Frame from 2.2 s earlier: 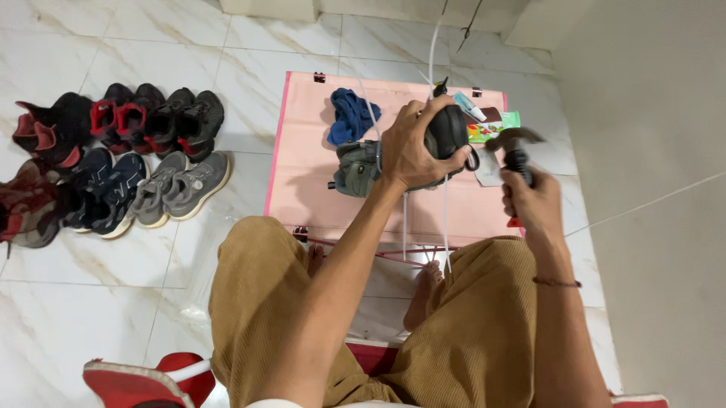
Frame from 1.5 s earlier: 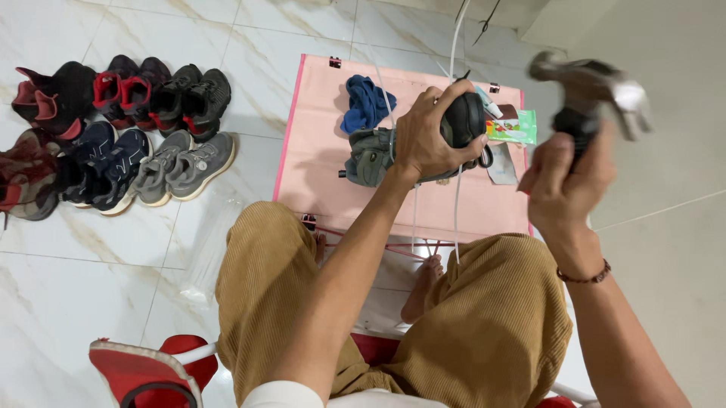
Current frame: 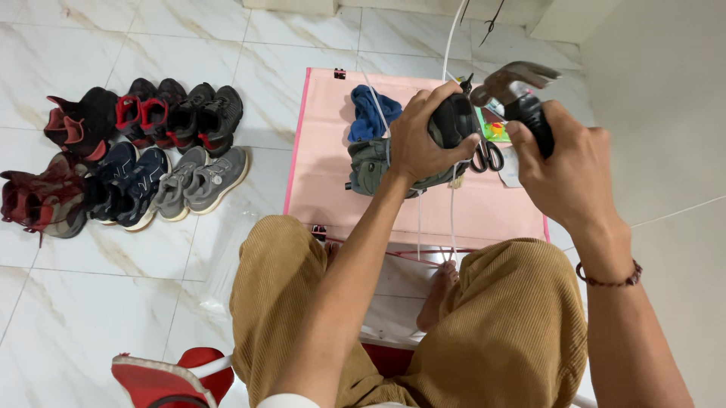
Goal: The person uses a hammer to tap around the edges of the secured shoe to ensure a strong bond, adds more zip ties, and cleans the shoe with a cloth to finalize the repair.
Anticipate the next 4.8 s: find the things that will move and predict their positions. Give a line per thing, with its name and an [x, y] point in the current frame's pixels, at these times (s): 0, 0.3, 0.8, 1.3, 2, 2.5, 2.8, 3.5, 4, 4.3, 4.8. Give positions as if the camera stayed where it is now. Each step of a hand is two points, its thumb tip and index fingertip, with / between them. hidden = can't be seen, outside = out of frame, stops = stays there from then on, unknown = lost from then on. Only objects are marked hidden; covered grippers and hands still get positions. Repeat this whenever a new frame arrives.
green hiking boot with zip ties: [406, 156] [407, 156] [405, 156] [406, 157] [428, 165] stops
claw hammer with black and orange handle: [525, 111] [537, 105] [526, 101] [510, 115] [528, 128] [506, 112] [504, 110] [531, 157] [506, 149] [533, 135] [501, 141]
left hand: [480, 136]/[463, 93] [477, 143]/[465, 99] [477, 139]/[463, 94] [482, 140]/[466, 93] [475, 151]/[460, 96] [446, 109]/[441, 112] [454, 108]/[439, 117] [451, 112]/[436, 108] [449, 99]/[436, 108] [450, 104]/[437, 109] [454, 109]/[432, 108]
right hand: [514, 125]/[540, 142] [522, 114]/[555, 144] [514, 115]/[540, 130] [505, 134]/[534, 143] [525, 128]/[516, 147] [469, 111]/[483, 122] [467, 116]/[482, 120] [523, 159]/[511, 169] [497, 149]/[500, 167] [525, 134]/[518, 156] [492, 143]/[488, 162]

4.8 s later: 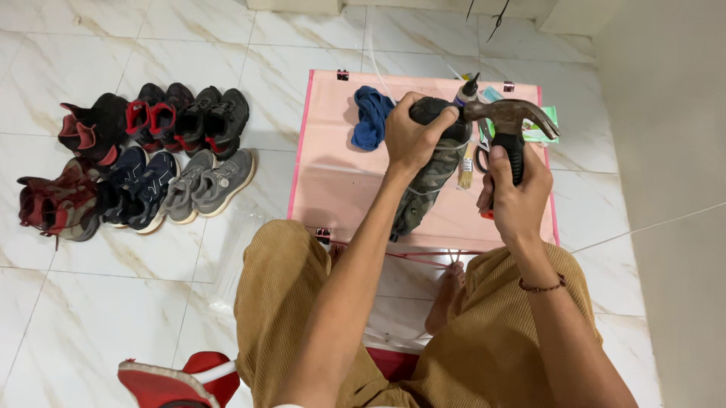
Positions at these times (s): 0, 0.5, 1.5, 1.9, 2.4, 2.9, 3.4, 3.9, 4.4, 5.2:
claw hammer with black and orange handle: [506, 145] [552, 153] [534, 132] [495, 100] [494, 100] [506, 105] [492, 116] [517, 102] [516, 113] [511, 197]
left hand: [457, 112]/[435, 111] [454, 113]/[434, 110] [432, 103]/[414, 118] [435, 98]/[422, 114] [424, 97]/[421, 112] [414, 94]/[411, 114] [395, 97]/[411, 117] [403, 101]/[412, 121] [404, 106]/[410, 119] [472, 127]/[441, 95]
right hand: [497, 148]/[492, 167] [544, 150]/[527, 159] [527, 126]/[520, 152] [448, 100]/[464, 108] [453, 104]/[467, 108] [493, 107]/[507, 134] [482, 123]/[489, 147] [498, 104]/[502, 147] [500, 121]/[505, 144] [505, 200]/[524, 195]

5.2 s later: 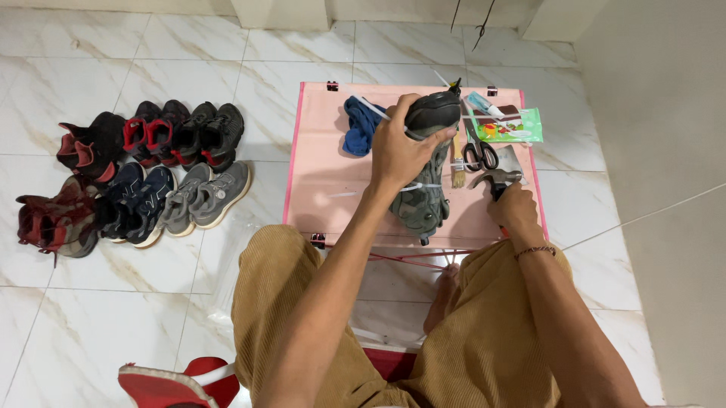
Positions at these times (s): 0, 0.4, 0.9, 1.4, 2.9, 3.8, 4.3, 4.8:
green hiking boot with zip ties: [424, 170] [420, 167] [412, 168] [411, 171] [412, 162] [409, 168] stops
left hand: [456, 126]/[425, 98] [446, 123]/[420, 99] [433, 124]/[415, 95] [423, 144]/[426, 91] [405, 142]/[408, 100] [417, 210]/[417, 164] [417, 203]/[423, 171] [419, 201]/[422, 173]
right hand: [496, 199]/[513, 194] [505, 130]/[517, 112] [431, 129]/[424, 93] [427, 131]/[422, 87] [414, 103]/[450, 106] [438, 155]/[467, 170] [479, 159]/[478, 178] [453, 200]/[442, 171]

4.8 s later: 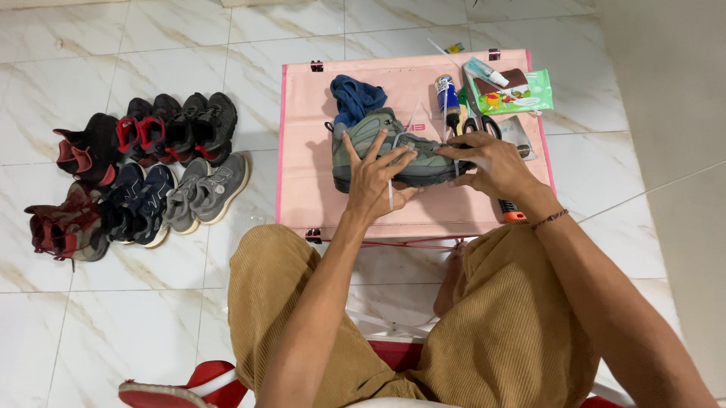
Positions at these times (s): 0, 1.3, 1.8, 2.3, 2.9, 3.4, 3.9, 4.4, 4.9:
green hiking boot with zip ties: [399, 154] [399, 151] [398, 151] [396, 151] [391, 149] [394, 153] [394, 152] [385, 150] [394, 123]
glue bottle with black nozzle: [448, 97] [446, 74] stops
left hand: [416, 186]/[416, 156] [421, 186]/[418, 147] [423, 186]/[418, 147] [424, 185]/[417, 147] [417, 182]/[419, 145] [382, 203]/[380, 137] [364, 194]/[377, 143] [375, 191]/[328, 134] [392, 189]/[356, 135]
right hand: [453, 183]/[438, 151] [444, 80]/[468, 58] [441, 73]/[468, 62] [446, 29]/[469, 21] [417, 100]/[430, 137] [426, 185]/[423, 157] [415, 183]/[419, 151] [412, 184]/[412, 152] [418, 169]/[461, 154]

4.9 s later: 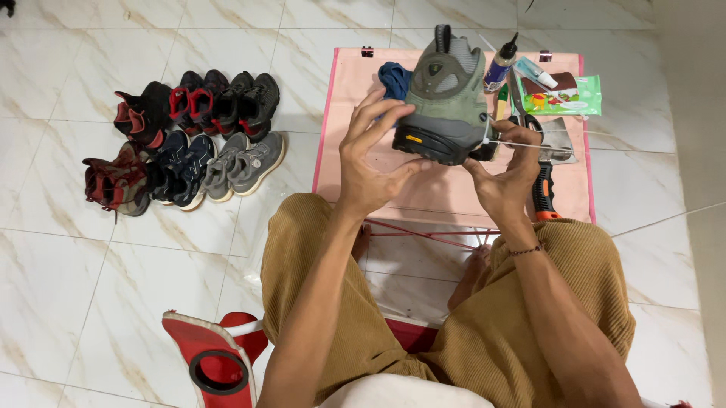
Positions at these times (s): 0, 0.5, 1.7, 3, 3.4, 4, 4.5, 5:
green hiking boot with zip ties: [445, 102] [477, 102] [487, 107] [478, 118] [477, 115] [481, 116] [480, 119] [482, 123]
left hand: [436, 162]/[411, 105] [484, 178]/[449, 93] [521, 156]/[519, 56] [497, 169]/[460, 103] [499, 160]/[468, 108] [464, 162]/[462, 138] [470, 160]/[442, 142] [426, 121]/[427, 123]
right hand: [459, 153]/[505, 141] [471, 170]/[519, 132] [534, 144]/[544, 119] [544, 129]/[531, 104] [530, 140]/[535, 110] [550, 137]/[551, 103] [546, 139]/[549, 104] [544, 140]/[542, 110]

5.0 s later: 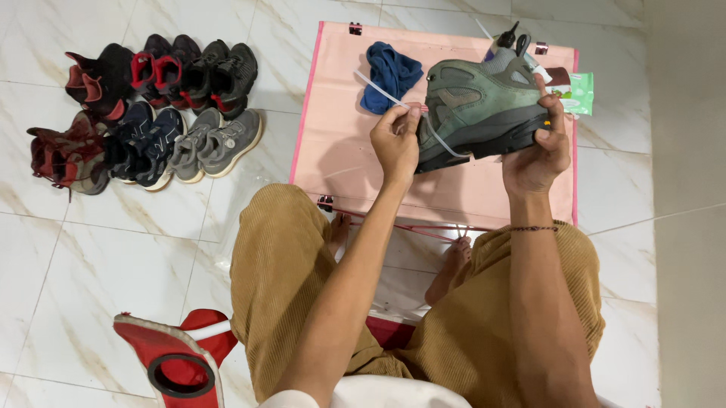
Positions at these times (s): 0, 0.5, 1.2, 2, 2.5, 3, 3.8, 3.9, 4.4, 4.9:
green hiking boot with zip ties: [476, 113] [471, 116] [442, 133] [423, 144] [420, 142] [419, 140] [419, 150] [421, 154] [422, 158] [445, 151]
left hand: [415, 107]/[417, 110] [403, 111]/[406, 117] [407, 109]/[412, 118] [391, 137]/[398, 137] [401, 147]/[404, 149] [388, 134]/[395, 137] [390, 123]/[397, 123] [405, 113]/[407, 113] [402, 116]/[409, 117] [416, 100]/[401, 66]
right hand: [541, 137]/[541, 104] [535, 142]/[540, 106] [492, 147]/[503, 127] [407, 151]/[415, 154] [415, 159]/[418, 155] [408, 150]/[417, 148] [417, 156]/[419, 142] [420, 154]/[427, 109] [443, 169]/[448, 162] [491, 127]/[518, 118]

